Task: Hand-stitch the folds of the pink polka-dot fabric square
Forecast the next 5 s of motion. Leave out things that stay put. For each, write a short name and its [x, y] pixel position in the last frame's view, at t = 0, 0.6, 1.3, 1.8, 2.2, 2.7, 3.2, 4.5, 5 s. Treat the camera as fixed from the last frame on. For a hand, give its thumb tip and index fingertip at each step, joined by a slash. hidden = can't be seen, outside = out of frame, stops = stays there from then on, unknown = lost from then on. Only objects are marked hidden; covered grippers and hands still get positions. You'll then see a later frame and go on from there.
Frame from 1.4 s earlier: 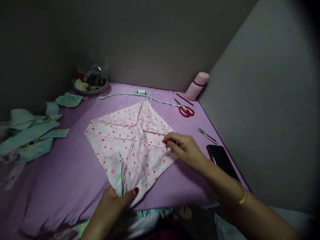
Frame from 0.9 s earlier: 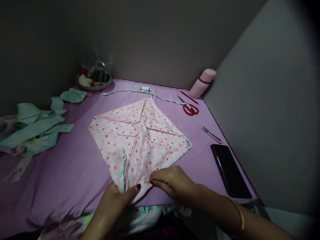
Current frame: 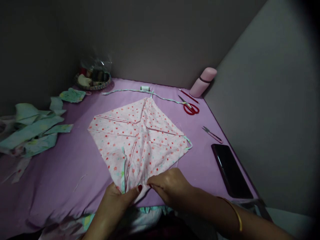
right hand: [152, 186]/[154, 191] [151, 183]/[144, 186] [149, 182]/[145, 186] [148, 183]/[145, 186] [147, 185]/[146, 187] [146, 185]/[145, 188] [148, 186]/[143, 189] stops

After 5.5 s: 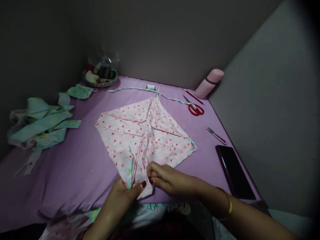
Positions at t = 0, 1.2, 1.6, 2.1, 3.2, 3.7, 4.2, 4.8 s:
sewing needle with white thread: [148, 177] hidden [196, 85] [154, 168] [187, 119] hidden hidden hidden
left hand: [147, 179]/[148, 173] [141, 181]/[136, 171] [143, 182]/[138, 171] [143, 181]/[137, 167] [140, 183]/[135, 170] [141, 181]/[136, 171] [135, 179]/[136, 173] [116, 164]/[112, 159]

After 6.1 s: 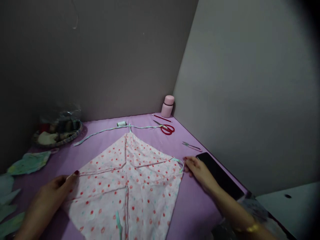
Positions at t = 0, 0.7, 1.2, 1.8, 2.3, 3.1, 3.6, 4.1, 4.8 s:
pink polka-dot fabric square: [127, 187] [128, 189] [128, 184] [129, 183] [127, 180] [126, 180] [127, 183] [128, 190] [129, 181]
left hand: [76, 173]/[75, 181] [79, 173]/[75, 183] [82, 170]/[80, 179] [89, 165]/[85, 173] [113, 141]/[109, 144] [49, 219]/[55, 216] [77, 200]/[72, 208] [68, 226]/[65, 232] [112, 141]/[109, 142]
right hand: [185, 157]/[183, 159] [175, 173]/[179, 177] [168, 158]/[170, 160] [162, 145]/[166, 147] [131, 136]/[133, 135] [184, 202]/[180, 199] outside outside [168, 151]/[169, 153]

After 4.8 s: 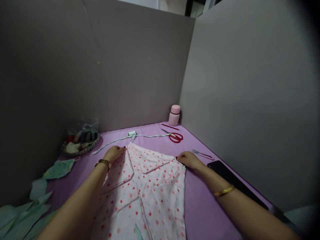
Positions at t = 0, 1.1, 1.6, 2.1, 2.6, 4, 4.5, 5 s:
pink polka-dot fabric square: [140, 191] [137, 188] [137, 188] [137, 190] [137, 191] [136, 185] [139, 182] [138, 181]
left hand: [125, 150]/[122, 151] [99, 183]/[95, 191] [87, 196]/[86, 204] [126, 210]/[121, 186] [113, 212]/[109, 209] [119, 154]/[118, 147] [118, 144]/[115, 143] [121, 149]/[119, 142]
right hand: [178, 159]/[179, 162] [180, 174]/[179, 176] [175, 232]/[177, 232] [179, 204]/[173, 200] [137, 194]/[137, 190] [111, 190]/[115, 168] [112, 189]/[115, 168] [132, 153]/[126, 153]

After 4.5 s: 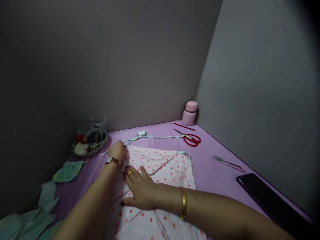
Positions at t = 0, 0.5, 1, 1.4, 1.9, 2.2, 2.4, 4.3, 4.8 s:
sewing needle with white thread: hidden hidden hidden hidden hidden hidden hidden [169, 155] [177, 148]
left hand: [126, 145]/[123, 144] [130, 152]/[128, 144] [137, 160]/[137, 149] [133, 183]/[133, 170] [136, 188]/[136, 172] [128, 189]/[128, 176] unknown
right hand: [120, 203]/[124, 174] [143, 160]/[136, 159] [148, 163]/[146, 151] unknown

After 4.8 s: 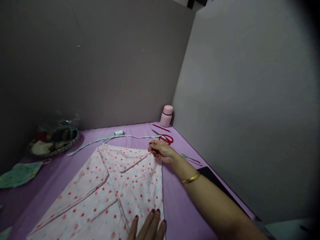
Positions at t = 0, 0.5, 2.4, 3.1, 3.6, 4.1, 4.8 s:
sewing needle with white thread: [150, 146] [163, 198] [233, 71] [234, 50] [236, 49] [239, 48] outside
right hand: [148, 145]/[150, 146] [164, 201]/[166, 201] [230, 72]/[247, 72] [242, 48]/[248, 57] unknown

